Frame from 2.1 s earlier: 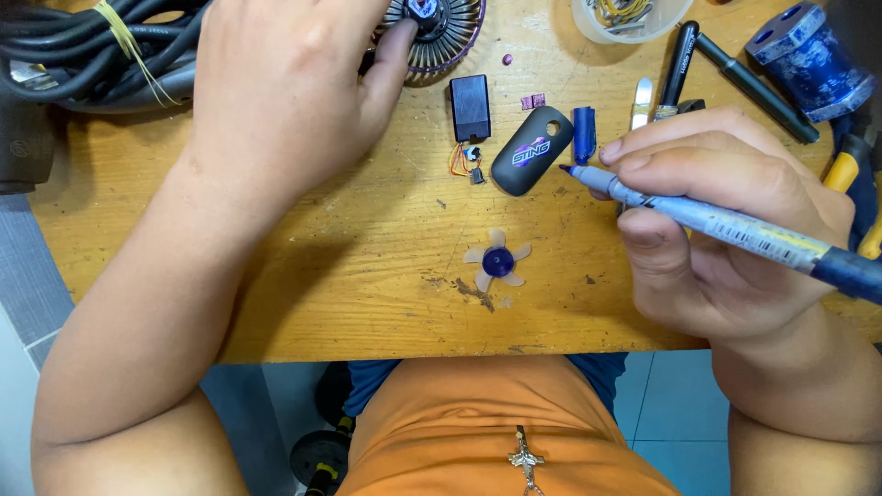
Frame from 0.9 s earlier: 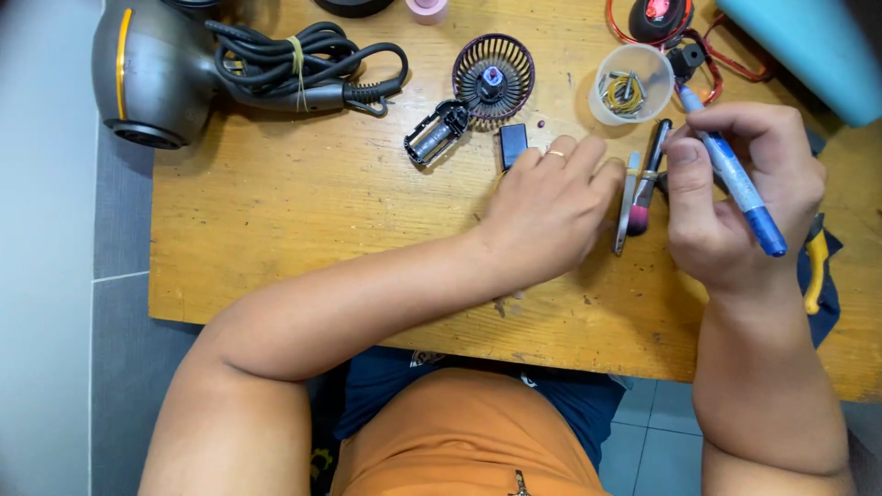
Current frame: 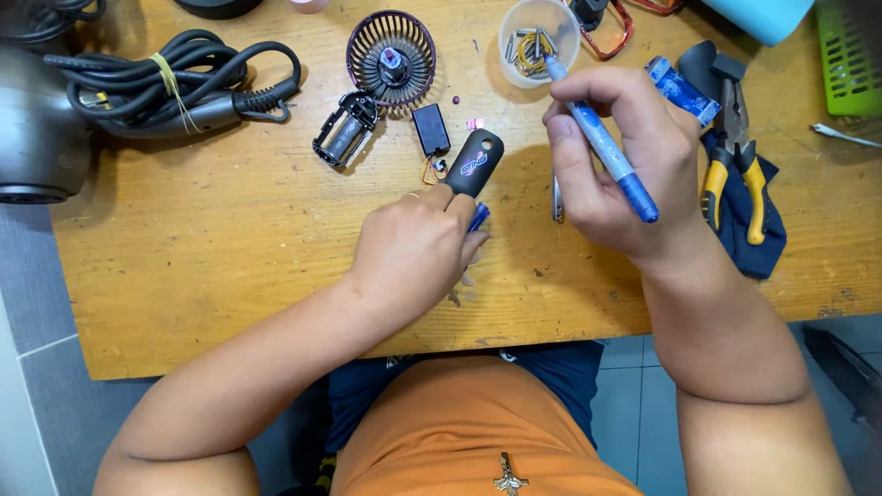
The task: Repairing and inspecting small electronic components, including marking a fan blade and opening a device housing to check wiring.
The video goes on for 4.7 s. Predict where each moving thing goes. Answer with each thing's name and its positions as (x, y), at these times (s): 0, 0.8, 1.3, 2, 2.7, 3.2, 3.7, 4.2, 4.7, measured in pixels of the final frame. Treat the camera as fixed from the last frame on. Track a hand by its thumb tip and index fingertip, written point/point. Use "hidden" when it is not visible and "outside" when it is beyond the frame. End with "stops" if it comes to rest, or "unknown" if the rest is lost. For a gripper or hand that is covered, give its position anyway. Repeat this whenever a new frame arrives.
blue marker pen: (599, 138) (605, 109) (555, 145) (601, 89) (534, 197) (531, 207) stops
blue marker cap: (477, 218) (458, 170) (468, 184) (566, 168) (516, 159) stops
small clear fan blade with blue hub: (461, 260) (461, 260) (461, 260) (461, 260) (460, 225) (473, 223) (506, 229) stops
left hand: (485, 237)/(455, 221) (460, 184)/(471, 152) (467, 197)/(470, 169) (460, 306)/(429, 241) (458, 248)/(471, 201) (475, 259)/(479, 204) (389, 114)/(377, 75) (417, 173)/(441, 125) (419, 194)/(445, 140)
right hand: (560, 112)/(563, 88) (541, 125)/(532, 123) (493, 177)/(488, 160) (569, 120)/(618, 38) (528, 224)/(531, 159) (513, 165)/(519, 118) (572, 131)/(583, 95) (482, 97)/(479, 71) (412, 49)/(396, 17)

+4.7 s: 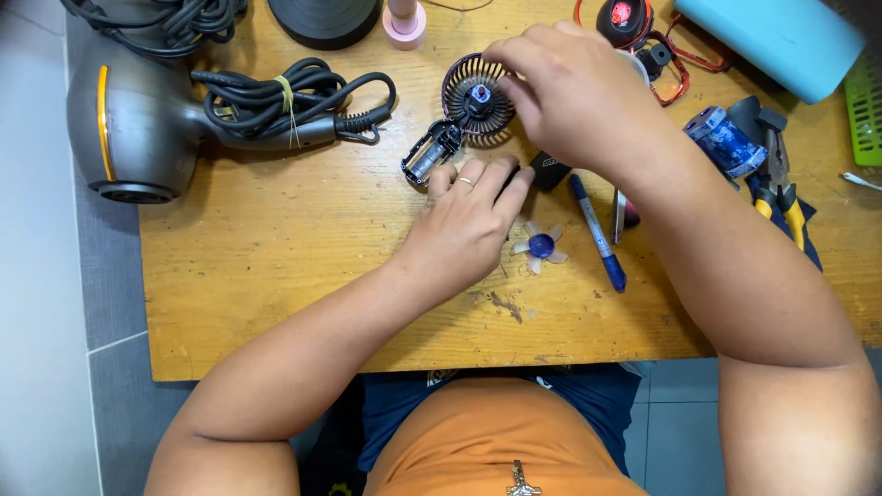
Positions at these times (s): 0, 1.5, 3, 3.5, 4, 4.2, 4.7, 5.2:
black battery box with wires: hidden (524, 203) (553, 201) (554, 202) (552, 203) (572, 197) (550, 210) (539, 218)
black brush with pink bristles: (631, 214) (596, 201) (617, 225) (615, 226) (620, 229) (634, 217) (713, 178) (635, 206)
left hand: (497, 216)/(526, 169) (530, 222)/(535, 189) unknown
right hand: (507, 89)/(494, 61) (584, 203)/(579, 187) (574, 225)/(605, 221) (573, 228)/(607, 222) (571, 230)/(611, 224) (585, 221)/(621, 213) (733, 184)/(688, 161) (625, 212)/(615, 193)

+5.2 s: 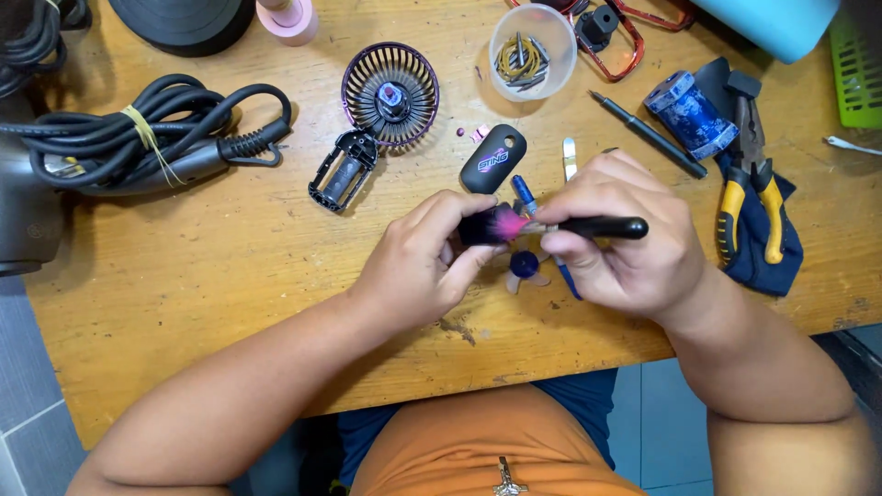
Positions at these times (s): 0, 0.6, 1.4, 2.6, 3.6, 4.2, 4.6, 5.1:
black battery box with wires: (480, 227) (485, 232) (486, 231) (487, 253) (470, 207) stops
black brush with pink bristles: (572, 226) (580, 214) (576, 214) (612, 144) stops
left hand: (492, 249)/(492, 207) (500, 255)/(495, 212) (498, 254)/(494, 212) (504, 278)/(499, 241) (479, 233)/(481, 188) (489, 234)/(475, 191) (490, 235)/(478, 198) (492, 238)/(477, 191)
right hand: (553, 245)/(546, 214) (551, 227)/(555, 197) (544, 225)/(550, 191) (383, 105)/(385, 70) (497, 198)/(502, 179) (499, 204)/(497, 189) (496, 219)/(498, 198) (522, 200)/(497, 195)

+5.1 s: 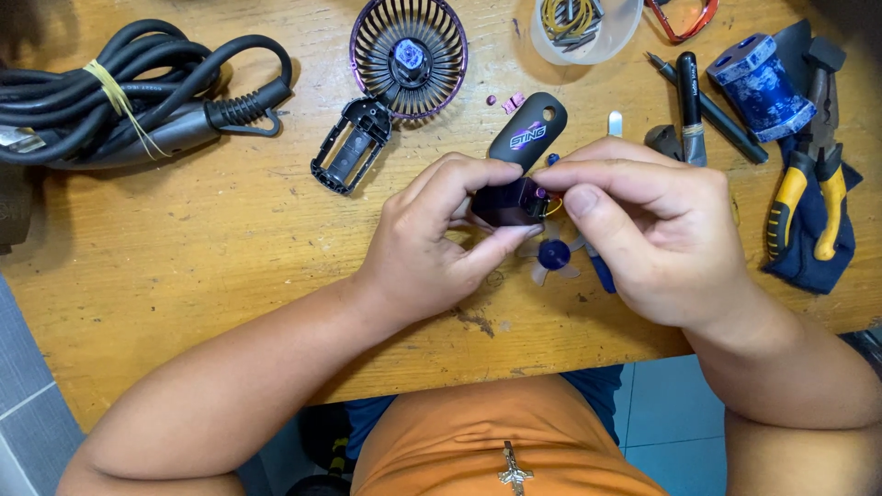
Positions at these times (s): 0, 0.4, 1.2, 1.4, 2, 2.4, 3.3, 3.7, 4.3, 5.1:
black battery box with wires: (507, 203) (505, 202) (506, 202) (506, 203) (505, 207) (519, 225) (523, 250) stops
tiny purple button: (491, 101) (491, 101) (491, 101) (491, 101) (491, 101) (491, 101) (518, 158) (530, 185) (520, 213) (534, 216)
left hand: (527, 228)/(515, 174) (528, 229)/(509, 168) (528, 230)/(511, 172) (528, 230)/(516, 174) (526, 234)/(514, 176) (539, 255)/(527, 206) (540, 287)/(522, 229) (531, 232)/(520, 179) (533, 221)/(522, 203) (536, 226)/(543, 203)
right hand: (571, 188)/(539, 180) (553, 213)/(556, 170) (545, 218)/(540, 197) (548, 215)/(541, 196) (546, 217)/(538, 201) (628, 138)/(618, 122) (495, 111)/(481, 45) (555, 189)/(564, 111) (584, 173)/(587, 120) (551, 215)/(555, 150)

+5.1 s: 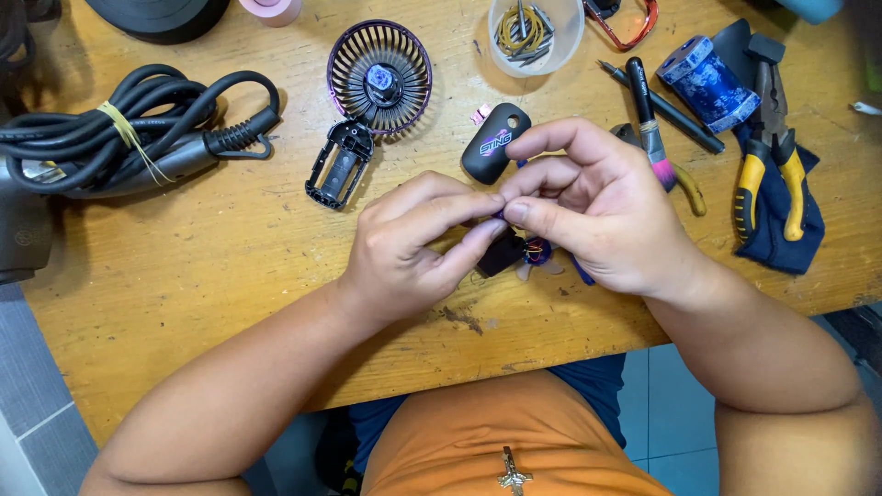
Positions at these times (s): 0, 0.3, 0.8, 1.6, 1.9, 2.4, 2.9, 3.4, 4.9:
blue marker pen: (582, 270) (582, 270) (582, 270) (596, 125) (576, 127) (575, 119) (701, 118) (628, 236) (619, 241)
blue marker cap: (525, 169) (525, 169) (525, 169) (585, 80) (569, 75) (571, 66) (538, 184) stops
tiny purple button: (500, 214) (492, 211) (481, 197) (480, 187) (478, 184) (476, 183) (480, 188) (488, 202) (491, 212)
left hand: (499, 221)/(502, 199) (492, 221)/(495, 205) (478, 212)/(481, 190) (469, 198)/(483, 183) (466, 195)/(482, 181) (465, 193)/(483, 180) (473, 204)/(482, 182) (478, 214)/(490, 192) (484, 223)/(496, 202)
right hand: (514, 211)/(512, 152) (546, 164)/(564, 109) (584, 161)/(593, 159) (591, 134)/(556, 116) (567, 135)/(548, 108) (580, 118)/(555, 124) (679, 123)/(688, 107) (584, 251)/(588, 223) (567, 255)/(571, 220)

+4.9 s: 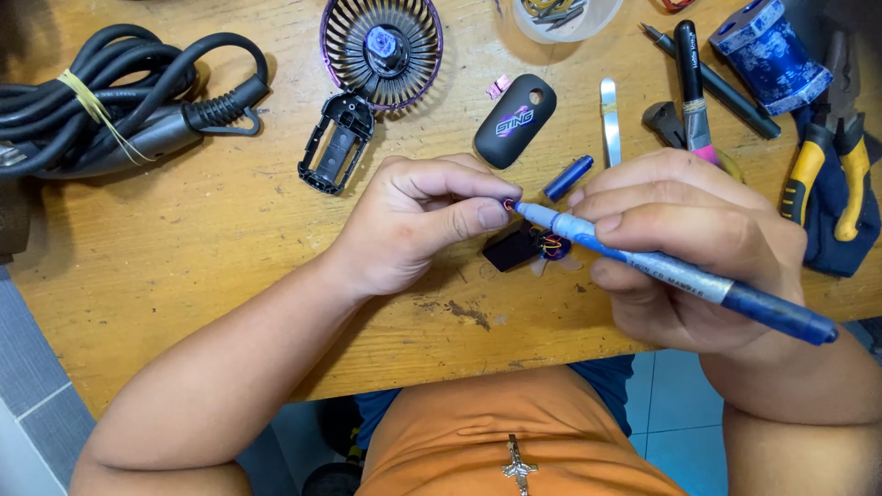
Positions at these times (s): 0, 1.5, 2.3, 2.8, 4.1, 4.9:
blue marker pen: (675, 271) (678, 253) (684, 226) (683, 195) (650, 276) (656, 268)
right hand: (601, 272)/(608, 230) (610, 258)/(606, 222) (616, 227)/(617, 197) (635, 200)/(626, 173) (582, 269)/(586, 228) (586, 263)/(591, 223)

